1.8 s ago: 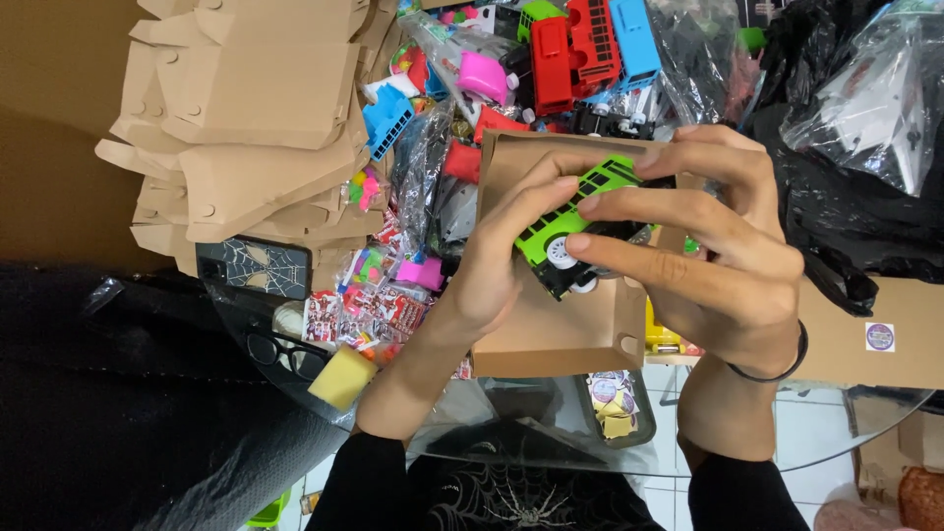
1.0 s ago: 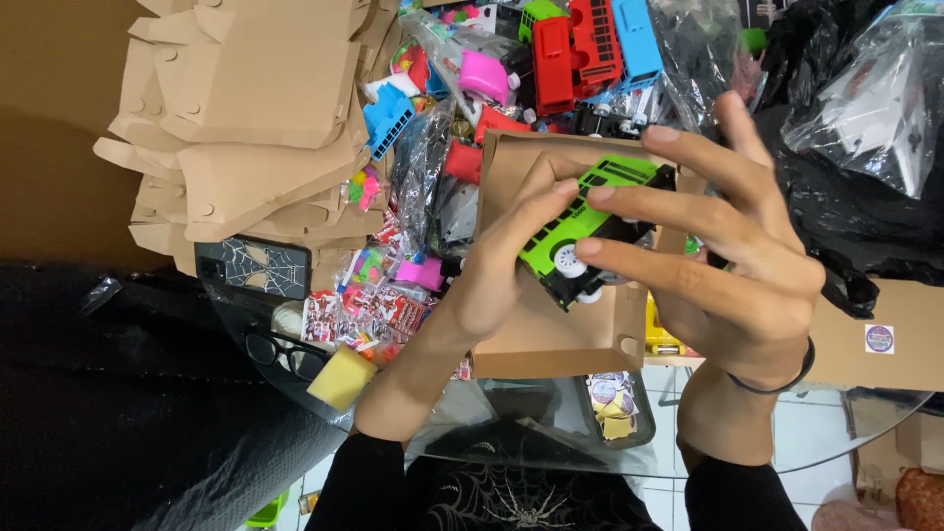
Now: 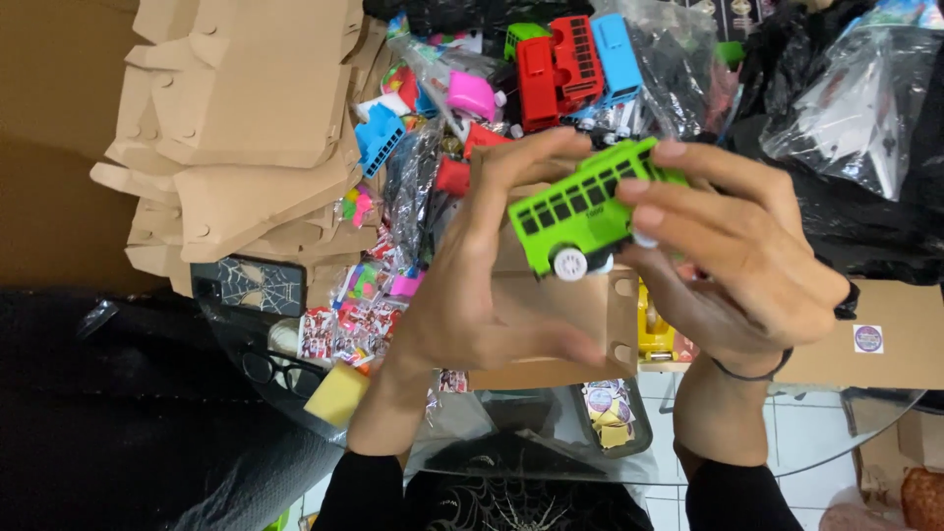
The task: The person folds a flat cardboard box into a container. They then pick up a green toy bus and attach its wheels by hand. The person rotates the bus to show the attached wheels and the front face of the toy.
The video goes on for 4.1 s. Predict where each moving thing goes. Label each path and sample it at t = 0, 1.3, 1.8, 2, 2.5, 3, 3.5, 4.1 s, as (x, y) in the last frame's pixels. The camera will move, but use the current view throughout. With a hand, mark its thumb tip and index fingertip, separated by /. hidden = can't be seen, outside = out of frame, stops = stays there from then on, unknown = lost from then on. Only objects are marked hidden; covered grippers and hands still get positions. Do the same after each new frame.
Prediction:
green toy bus body: (590, 207) (576, 151) (584, 149) (600, 156) (614, 159) (617, 159) (623, 161) (612, 156)
black toy chassis with white wheels: (608, 252) (646, 221) (674, 255) (664, 230) (650, 214) (647, 206) (649, 204) (633, 192)
left hand: (593, 337)/(567, 142) (528, 195)/(550, 113) (534, 198)/(553, 112) (542, 209)/(566, 118) (551, 219)/(586, 128) (550, 210)/(591, 130) (604, 270)/(593, 129) (587, 246)/(580, 131)
right hand: (615, 247)/(639, 213) (652, 247)/(678, 219) (695, 291)/(667, 222) (685, 229)/(654, 214) (690, 214)/(670, 214) (675, 194)/(681, 188) (671, 184)/(719, 158) (723, 170)/(736, 155)

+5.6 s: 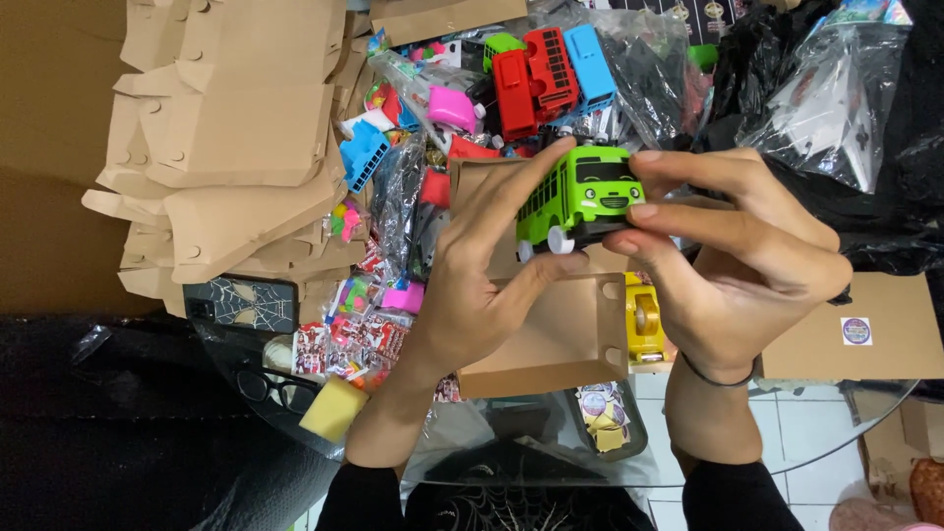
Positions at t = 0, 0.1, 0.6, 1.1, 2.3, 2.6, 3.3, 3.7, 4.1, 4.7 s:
green toy bus body: (584, 196) (586, 198) (592, 206) (588, 217) (583, 227) (582, 231) (578, 233) (580, 235) (572, 230) (586, 232)
black toy chassis with white wheels: (587, 236) (589, 238) (593, 244) (591, 262) (585, 272) (584, 275) (579, 276) (582, 277) (569, 270) (588, 276)
left hand: (589, 254)/(561, 147) (591, 256)/(564, 149) (591, 261)/(570, 158) (571, 243)/(568, 163) (567, 269)/(561, 182) (565, 271)/(562, 192) (563, 267)/(560, 192) (558, 267)/(567, 194) (544, 260)/(561, 180) (559, 269)/(571, 193)
right hand: (607, 222)/(641, 206) (612, 219)/(647, 199) (614, 234)/(632, 170) (594, 268)/(617, 153) (576, 274)/(597, 178) (576, 276)/(595, 182) (572, 307)/(599, 180) (580, 281)/(598, 191) (564, 279)/(594, 183) (585, 274)/(603, 192)

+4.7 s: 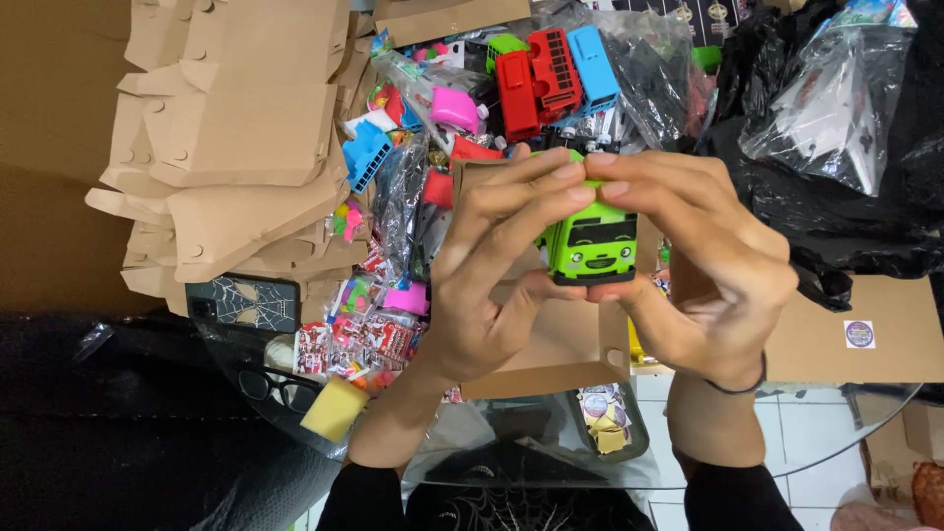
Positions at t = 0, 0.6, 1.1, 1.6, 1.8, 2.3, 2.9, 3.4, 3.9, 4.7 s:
green toy bus body: (590, 233) (587, 233) (581, 201) (576, 205) (577, 204) (579, 203) (585, 195) (578, 219) (601, 172) (606, 186)
black toy chassis with white wheels: (592, 277) (589, 282) (578, 246) (580, 237) (581, 236) (575, 238) (585, 233) (579, 257) (602, 212) (606, 226)
left hand: (563, 270)/(576, 195) (572, 284)/(581, 199) (585, 278)/(566, 152) (580, 248)/(564, 151) (578, 248)/(571, 151) (572, 228)/(566, 158) (588, 244)/(564, 151) (562, 242)/(570, 178) (591, 245)/(515, 119) (513, 223)/(535, 155)
right hand: (589, 275)/(608, 194) (597, 292)/(620, 195) (617, 235)/(609, 146) (608, 210)/(603, 150) (607, 210)/(603, 149) (602, 232)/(600, 147) (605, 236)/(615, 137) (590, 256)/(592, 175) (680, 210)/(664, 119) (642, 205)/(643, 122)

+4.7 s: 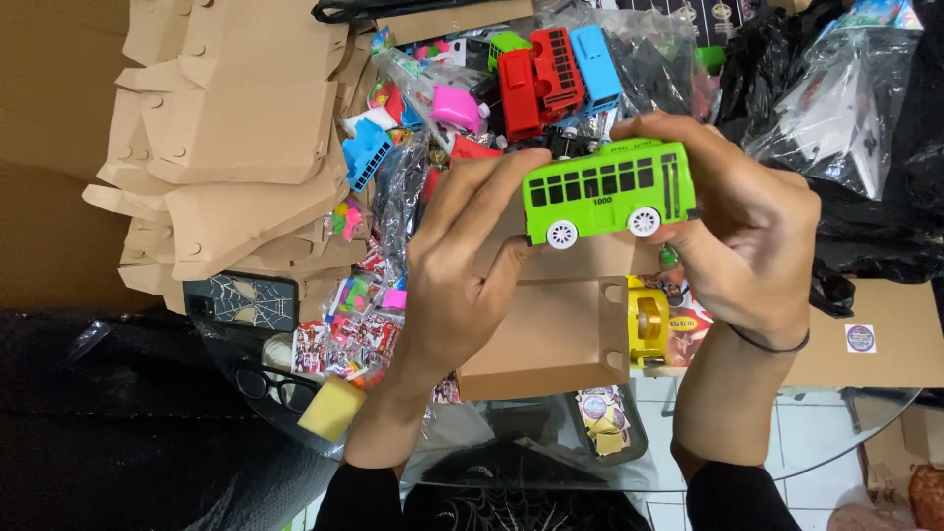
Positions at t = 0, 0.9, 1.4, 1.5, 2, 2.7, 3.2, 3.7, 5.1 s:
green toy bus body: (608, 190) (575, 187) (560, 191) (568, 192) (585, 191) (602, 179) (583, 182) (586, 178) (562, 194)
black toy chassis with white wheels: (608, 232) (578, 221) (565, 223) (573, 226) (593, 224) (609, 217) (589, 217) (594, 213) (568, 228)
left hand: (513, 227)/(536, 159) (567, 234)/(514, 137) (549, 224)/(531, 157) (561, 226)/(541, 156) (560, 230)/(552, 158) (591, 263)/(535, 131) (545, 218)/(540, 137) (536, 206)/(541, 138) (563, 231)/(518, 153)
right hand: (644, 210)/(646, 126) (580, 213)/(602, 124) (573, 252)/(579, 128) (578, 242)/(580, 131) (603, 228)/(590, 140) (666, 200)/(619, 119) (592, 205)/(629, 113) (632, 228)/(683, 96) (584, 222)/(612, 134)

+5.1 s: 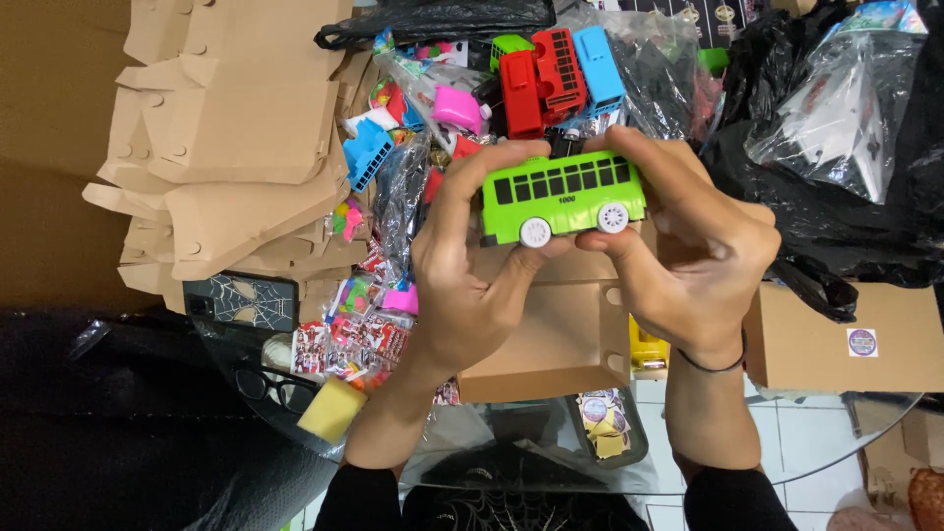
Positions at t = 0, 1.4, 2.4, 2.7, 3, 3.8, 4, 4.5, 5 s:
green toy bus body: (563, 196) (554, 192) (555, 206) (558, 208) (554, 204) (543, 195) (552, 196) (561, 191) (606, 178)
black toy chassis with white wheels: (569, 230) (560, 226) (561, 247) (564, 248) (560, 244) (549, 233) (560, 232) (567, 226) (615, 212)
left hand: (564, 233)/(519, 154) (536, 222)/(510, 149) (531, 225)/(519, 162) (528, 226)/(523, 164) (527, 223)/(515, 161) (521, 226)/(504, 145) (537, 228)/(516, 148) (557, 247)/(510, 128) (533, 216)/(528, 143)
right hand: (585, 224)/(614, 135) (654, 201)/(614, 131) (606, 226)/(631, 148) (604, 228)/(630, 151) (575, 259)/(626, 151) (570, 215)/(601, 144) (623, 206)/(610, 147) (575, 228)/(621, 134) (579, 252)/(674, 95)

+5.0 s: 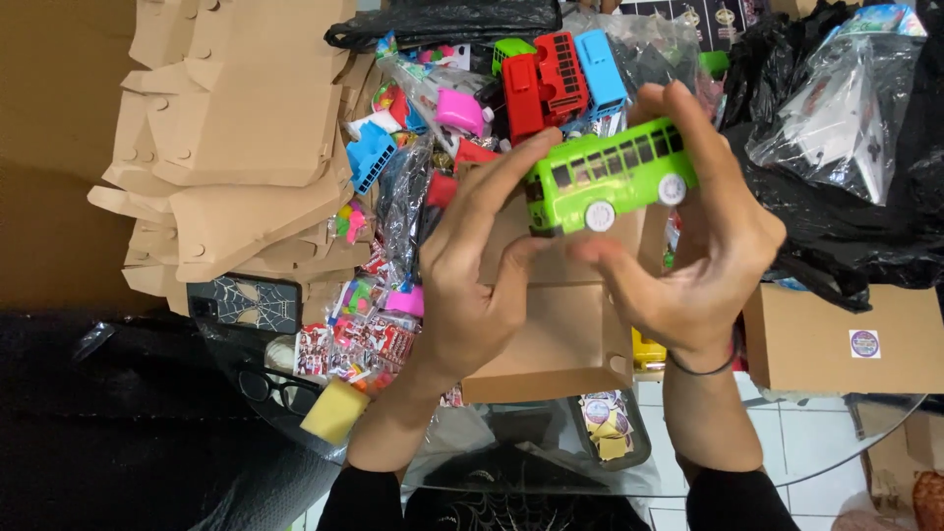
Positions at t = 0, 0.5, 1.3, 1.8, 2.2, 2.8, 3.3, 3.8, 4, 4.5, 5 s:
green toy bus body: (611, 177) (602, 171) (596, 169) (593, 169) (590, 168) (582, 170) (576, 161) (575, 163) (575, 163) (562, 159) (574, 163)
black toy chassis with white wheels: (619, 211) (609, 208) (602, 209) (600, 208) (595, 207) (588, 210) (581, 204) (578, 203) (578, 202) (565, 200) (577, 202)
left hand: (538, 215)/(534, 143) (521, 210)/(524, 137) (522, 213)/(513, 138) (525, 213)/(512, 138) (522, 213)/(513, 137) (514, 211)/(503, 134) (512, 214)/(493, 132) (508, 205)/(490, 130) (506, 203)/(487, 126) (499, 200)/(480, 124) (501, 201)/(496, 129)
right hand: (584, 250)/(677, 95) (673, 185)/(712, 103) (687, 186)/(731, 89) (664, 183)/(710, 105) (643, 215)/(713, 106) (641, 215)/(709, 96) (630, 224)/(703, 93) (631, 208)/(695, 102) (574, 238)/(689, 100) (600, 226)/(680, 97) (659, 190)/(692, 102)

